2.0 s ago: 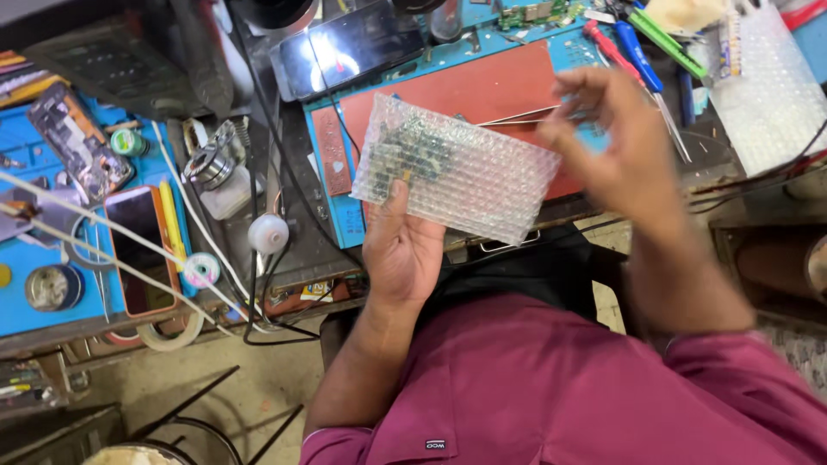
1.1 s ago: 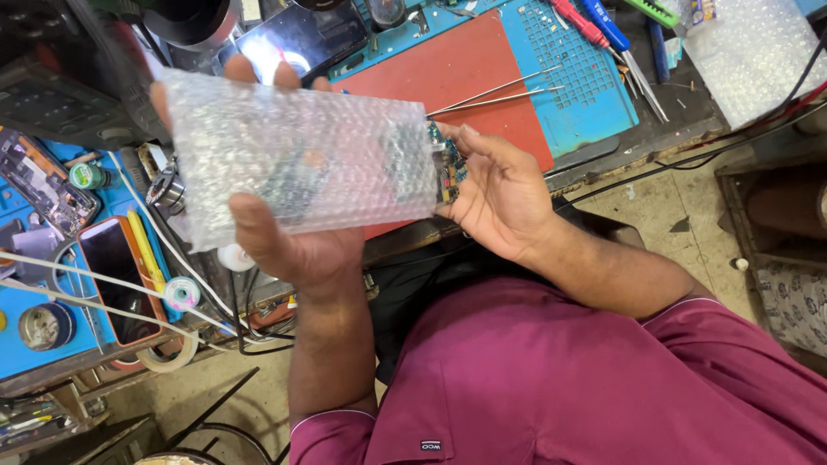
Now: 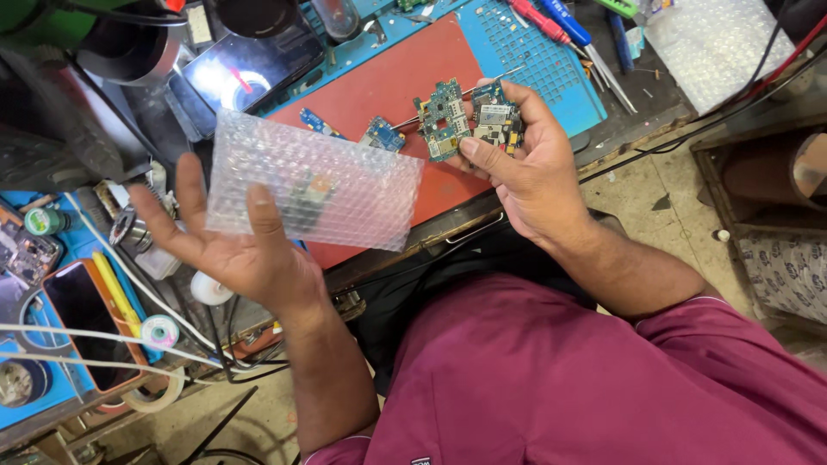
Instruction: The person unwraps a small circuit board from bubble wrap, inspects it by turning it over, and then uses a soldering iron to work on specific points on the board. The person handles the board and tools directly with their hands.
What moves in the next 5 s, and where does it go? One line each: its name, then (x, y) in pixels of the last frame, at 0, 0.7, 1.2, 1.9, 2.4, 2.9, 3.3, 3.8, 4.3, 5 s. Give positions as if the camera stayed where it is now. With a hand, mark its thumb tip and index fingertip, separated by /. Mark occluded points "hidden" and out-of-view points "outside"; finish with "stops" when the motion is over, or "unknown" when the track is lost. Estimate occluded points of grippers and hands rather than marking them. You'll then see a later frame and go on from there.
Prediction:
bubble wrap pouch: (313, 180) (317, 200) (307, 192) stops
circuit board with yellow capacitors and white label: (495, 119) (473, 151) (451, 230) hidden hidden (395, 193) (396, 214) (395, 213) (384, 211) (379, 224)
green circuit board with black chips: (442, 120) (421, 161) (375, 267) hidden hidden (371, 226) (369, 232) (363, 231) (362, 226) (358, 237)
left hand: (257, 192)/(139, 188) (344, 232)/(287, 203) (381, 283)/(361, 260) (451, 187)/(430, 158) (413, 207)/(374, 175) (389, 228)/(379, 184) (388, 236)/(382, 194) (392, 234)/(372, 198) (408, 223)/(371, 188) (393, 239)/(365, 202)
right hand: (470, 145)/(480, 92) (446, 180)/(456, 124) (443, 248)/(431, 202) (439, 249)/(429, 231) (421, 249)/(411, 196) (461, 186)/(453, 165) (463, 186)/(455, 182) (453, 172)/(440, 154) (435, 220)/(437, 147) (459, 231)/(487, 146)

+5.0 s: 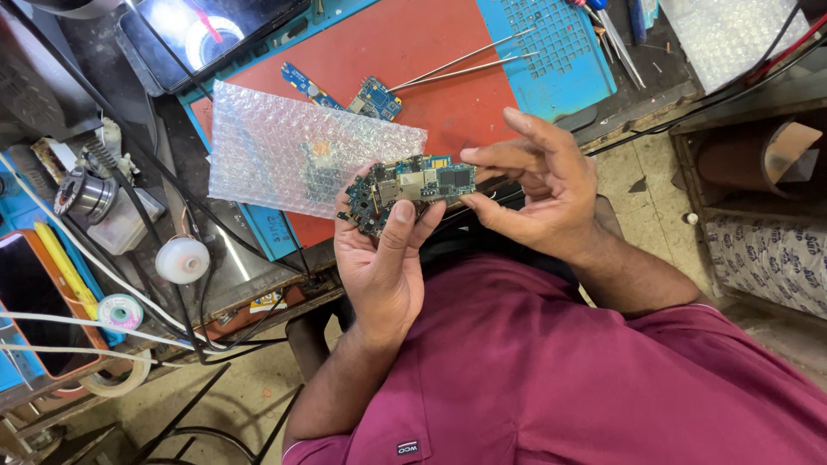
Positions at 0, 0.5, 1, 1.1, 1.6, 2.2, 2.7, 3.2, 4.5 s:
blue circuit board with silver shield: (434, 178) (431, 184) (478, 120) (481, 113) (421, 184) hidden hidden hidden hidden
circuit board with yellow capacitors and white label: (389, 191) (385, 197) (406, 183) (406, 182) (437, 149) (473, 110) (480, 101) (487, 92) (471, 109)
green circuit board with black chips: (366, 205) (363, 210) (379, 210) (379, 208) (384, 210) (407, 207) (399, 205) (417, 146) hidden
left hand: (404, 208)/(372, 167) (401, 214)/(370, 174) (370, 217)/(363, 164) (375, 218)/(365, 163) (374, 229)/(384, 156) (357, 211)/(411, 151) (367, 213)/(390, 145) (397, 199)/(377, 132) (416, 248)/(387, 161)
right hand: (471, 201)/(514, 108) (471, 204)/(512, 102) (503, 152)/(539, 88) (505, 146)/(532, 95) (451, 204)/(454, 171) (522, 102)/(496, 102) (533, 98)/(504, 96) (537, 93)/(509, 88) (510, 109)/(502, 86)

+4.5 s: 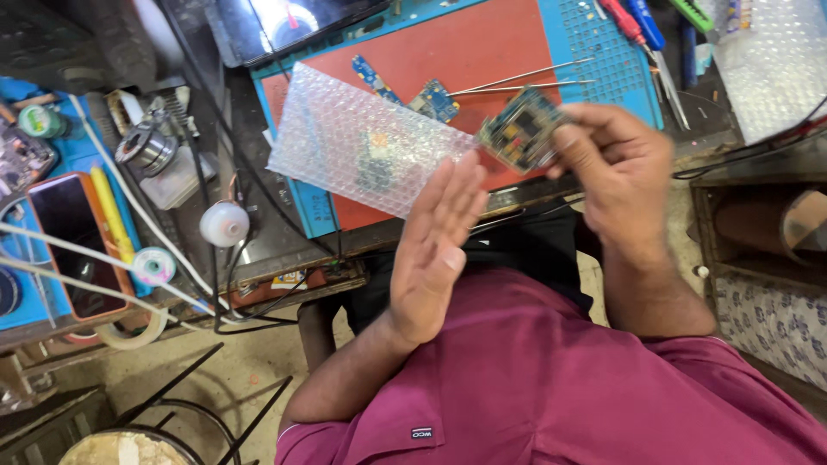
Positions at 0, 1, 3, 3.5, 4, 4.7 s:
bubble wrap pouch: (368, 145) (365, 136) (307, 169) hidden hidden (358, 111)
left hand: (458, 248)/(441, 164) (326, 218)/(212, 179) (331, 174)/(369, 76) unknown
right hand: (561, 134)/(556, 112) (426, 199)/(430, 146) (427, 249)/(397, 233) unknown

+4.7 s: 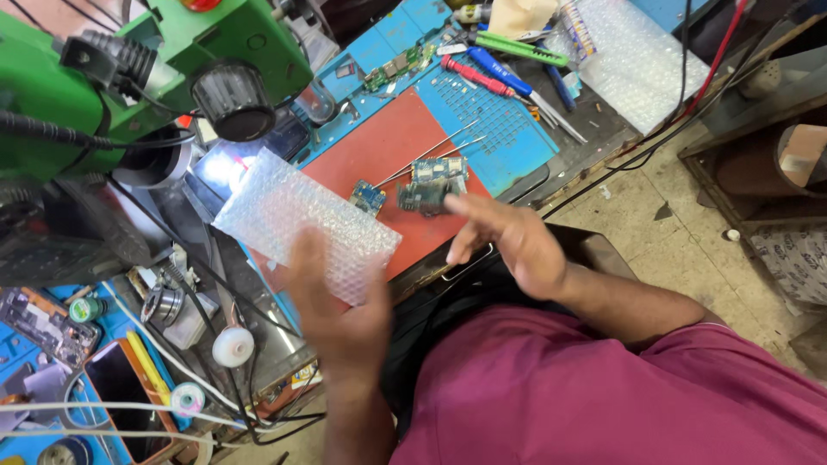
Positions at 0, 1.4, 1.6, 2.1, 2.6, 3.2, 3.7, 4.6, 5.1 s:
bubble wrap pouch: (305, 225) (283, 216) stops
blue circuit board with silver shield: hidden (431, 178) (431, 177) (429, 180) (428, 182) (426, 188) (377, 209) (433, 166) (424, 195)
circuit board with yellow capacitors and white label: (437, 178) hidden hidden (379, 227) (365, 224) (363, 223) (367, 230) (371, 238) (370, 238)
left hand: (370, 255)/(319, 235) (318, 239)/(343, 174) (322, 240)/(350, 172) (360, 245)/(360, 171) (329, 239)/(337, 175) (325, 229)/(333, 175) (360, 231)/(348, 173) (352, 235)/(342, 173) (354, 234)/(340, 177)
right hand: (513, 229)/(456, 197) (454, 208)/(448, 194) (461, 198)/(453, 185) (394, 218)/(392, 195) (434, 214)/(434, 159) (430, 209)/(428, 176) (394, 234)/(387, 194) (454, 173)/(460, 160) (441, 206)/(451, 212)

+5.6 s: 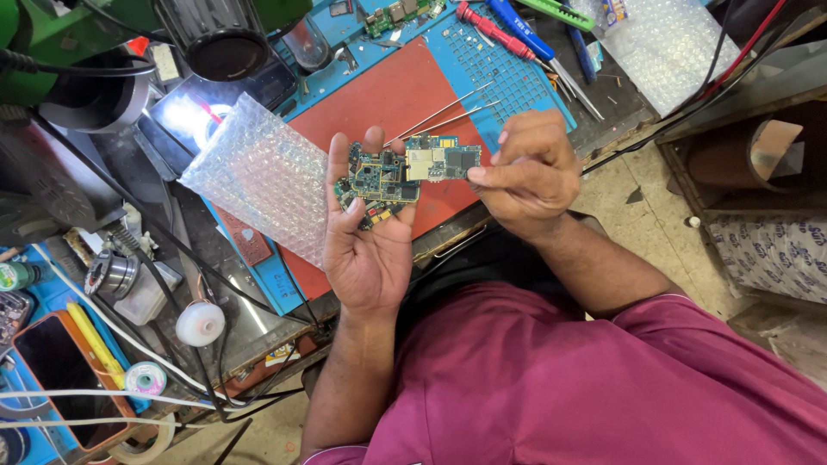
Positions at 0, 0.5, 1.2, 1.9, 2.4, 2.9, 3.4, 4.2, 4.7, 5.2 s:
blue circuit board with silver shield: (443, 159) (427, 153) (401, 174) (390, 191) (426, 177) (544, 54) (409, 142) (406, 148) (452, 84) (451, 88)
circuit board with yellow capacitors and white label: (373, 207) (369, 204) (372, 203) hidden hidden hidden hidden (379, 163) (371, 162) (369, 162)
green circuit board with black chips: (380, 177) (380, 177) (354, 186) hidden hidden hidden hidden (375, 140) (392, 142) (389, 142)
left hand: (359, 205)/(338, 138) (359, 198)/(335, 137) (354, 204)/(335, 136) (345, 201)/(379, 144) (304, 208)/(307, 145) (337, 223)/(332, 179) (410, 165)/(391, 113) (416, 176)/(364, 113) (408, 177)/(352, 113) (408, 175)/(350, 116)
right hand: (462, 168)/(481, 176) (456, 163)/(455, 131) (441, 167)/(426, 139) (418, 198)/(398, 167) (449, 192)/(425, 157) (557, 89)/(531, 61) (442, 155)/(434, 129) (442, 144)/(441, 127) (482, 109)/(481, 99) (487, 111)/(483, 99)

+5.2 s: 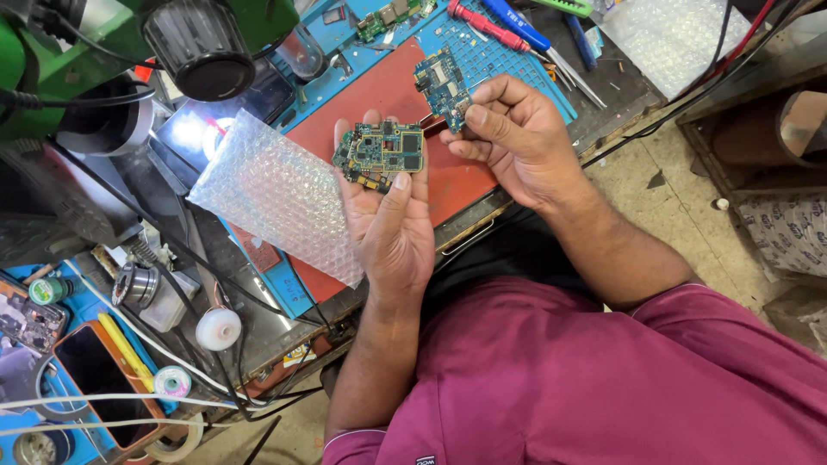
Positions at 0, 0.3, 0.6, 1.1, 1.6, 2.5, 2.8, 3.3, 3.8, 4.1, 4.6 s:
blue circuit board with silver shield: (443, 89) (431, 131) (420, 128) (405, 119) (395, 156) (408, 113) (366, 164) (372, 129) (363, 145) (370, 168) (417, 177)
circuit board with yellow capacitors and white label: (366, 169) (367, 168) (371, 168) (384, 158) (376, 165) (402, 148) hidden hidden hidden hidden hidden
left hand: (404, 179)/(345, 124) (401, 180)/(347, 123) (386, 191)/(350, 119) (321, 183)/(350, 111) (304, 203)/(352, 120) (366, 200)/(351, 120) (336, 150)/(352, 114) (337, 147)/(332, 102) (349, 139)/(325, 104) (365, 161)/(330, 128) (393, 194)/(379, 142)
right hand: (481, 110)/(476, 98) (463, 147)/(469, 134) (444, 153)/(453, 139) (432, 146)/(440, 124) (413, 190)/(424, 162) (432, 154)/(435, 134) (400, 213)/(411, 180) (413, 152)/(404, 123) (401, 158)/(389, 140) (406, 176)/(409, 162) (429, 200)/(435, 160)

